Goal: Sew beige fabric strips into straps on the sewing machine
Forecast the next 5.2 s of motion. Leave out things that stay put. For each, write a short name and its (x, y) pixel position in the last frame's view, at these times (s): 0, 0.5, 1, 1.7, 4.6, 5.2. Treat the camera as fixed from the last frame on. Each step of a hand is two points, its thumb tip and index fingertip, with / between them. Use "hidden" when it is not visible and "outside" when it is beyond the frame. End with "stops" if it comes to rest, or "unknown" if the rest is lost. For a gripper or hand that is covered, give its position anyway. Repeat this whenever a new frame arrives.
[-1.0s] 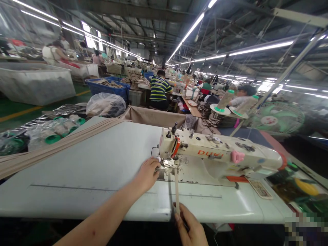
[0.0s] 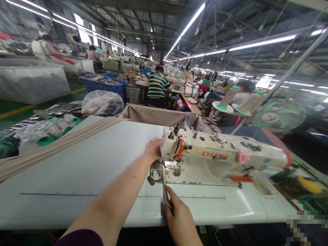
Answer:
beige fabric strip: (165, 180) (164, 178) (164, 175) (164, 175) (164, 168) (164, 171)
small dark thread snips: (170, 203) (169, 201) (168, 195) (151, 183) hidden (166, 194)
left hand: (164, 154)/(163, 140) (160, 153)/(166, 149) (160, 150)/(162, 151) (148, 153)/(144, 155) unknown
right hand: (167, 201)/(164, 186) (166, 198)/(163, 184) (166, 194)/(164, 181) (153, 185)/(150, 188) (167, 191)/(165, 177) (166, 193)/(166, 179)

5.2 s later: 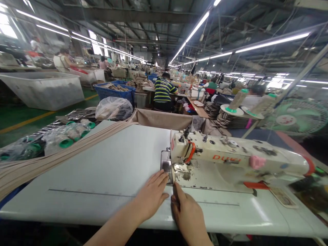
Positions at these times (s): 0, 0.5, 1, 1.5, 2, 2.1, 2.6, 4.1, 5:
beige fabric strip: (173, 174) (174, 195) (173, 183) (171, 171) (168, 140) (169, 139) (170, 137) (159, 141) (155, 151)
small dark thread snips: (176, 198) (192, 201) (192, 202) (191, 201) (190, 201) stops
left hand: (166, 192)/(170, 178) (179, 204)/(175, 176) (179, 204)/(174, 175) (179, 203)/(174, 175) (178, 201)/(174, 175) (178, 198)/(174, 174) (173, 183)/(174, 170) (167, 164)/(167, 165) (171, 180)/(172, 180)
right hand: (177, 197)/(175, 183) (188, 194)/(186, 186) (187, 196)/(185, 189) (187, 196)/(185, 189) (187, 195)/(185, 189) (187, 195)/(185, 189) (188, 196)/(185, 190) (190, 201)/(185, 191) (190, 200)/(185, 191)

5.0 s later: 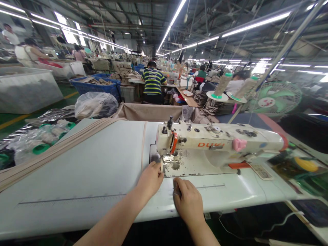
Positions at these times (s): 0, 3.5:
beige fabric strip: (143, 145) (162, 178)
small dark thread snips: (178, 191) (250, 242)
left hand: (161, 172)/(162, 172) (164, 187)/(163, 182)
right hand: (179, 187)/(175, 180) (238, 224)/(232, 228)

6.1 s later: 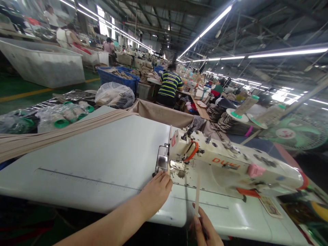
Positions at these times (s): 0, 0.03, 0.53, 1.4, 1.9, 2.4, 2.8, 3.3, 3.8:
beige fabric strip: (169, 163) (169, 163) (169, 156) (170, 134) hidden hidden hidden (159, 134) (144, 138)
beige fabric strip: (197, 201) (197, 201) (195, 200) (178, 197) (169, 183) (169, 180) (169, 180) (172, 185) (170, 177)
small dark thread snips: hidden hidden hidden (185, 220) (175, 198) (173, 194) (173, 192) (180, 195) (156, 181)
left hand: (168, 185)/(171, 181) (168, 185)/(171, 181) (162, 179)/(171, 175) (164, 164)/(167, 156) unknown
right hand: (195, 217)/(194, 206) (195, 217)/(194, 206) (193, 219)/(191, 206) (179, 210)/(181, 192) (171, 193)/(169, 181) (169, 191)/(168, 179) (170, 188)/(169, 177) (177, 187)/(174, 181) (158, 179)/(151, 183)

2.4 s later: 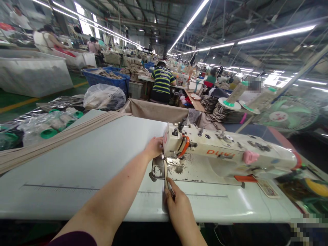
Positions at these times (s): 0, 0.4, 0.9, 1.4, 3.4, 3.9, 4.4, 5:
beige fabric strip: hidden hidden (153, 132) (136, 138) hidden hidden hidden hidden
beige fabric strip: (166, 178) (166, 177) (168, 182) (166, 174) (166, 166) (165, 165) (166, 168) (166, 184)
small dark thread snips: (171, 191) (172, 188) (178, 191) (152, 181) hidden hidden hidden (174, 192)
left hand: (164, 147)/(168, 144) (162, 148)/(165, 147) (156, 142)/(155, 145) (140, 161)/(137, 162) unknown
right hand: (167, 188)/(166, 176) (168, 185)/(166, 174) (173, 184)/(170, 178) (153, 178)/(148, 183) (169, 187)/(167, 172) (169, 186)/(167, 173) (170, 189)/(168, 173) (172, 187)/(172, 176)

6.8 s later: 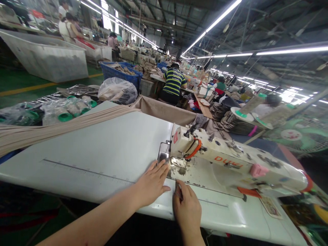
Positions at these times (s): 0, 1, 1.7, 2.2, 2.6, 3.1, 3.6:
beige fabric strip: (173, 133) (174, 129) (158, 129) (156, 134) (156, 137) (151, 147) (149, 153)
small dark thread snips: (180, 194) (179, 194) (178, 192) (178, 192) (178, 192) (179, 193) (192, 209)
left hand: (171, 188)/(170, 168) (166, 158)/(170, 155) (167, 156)/(168, 155) (164, 160)/(165, 162) (167, 165)/(166, 167) (168, 182)/(172, 168) (172, 196)/(174, 175)
right hand: (178, 188)/(178, 180) (179, 191)/(178, 181) (179, 192)/(177, 182) (179, 192)/(177, 182) (179, 193)/(177, 182) (180, 195)/(178, 184) (188, 201)/(184, 194)

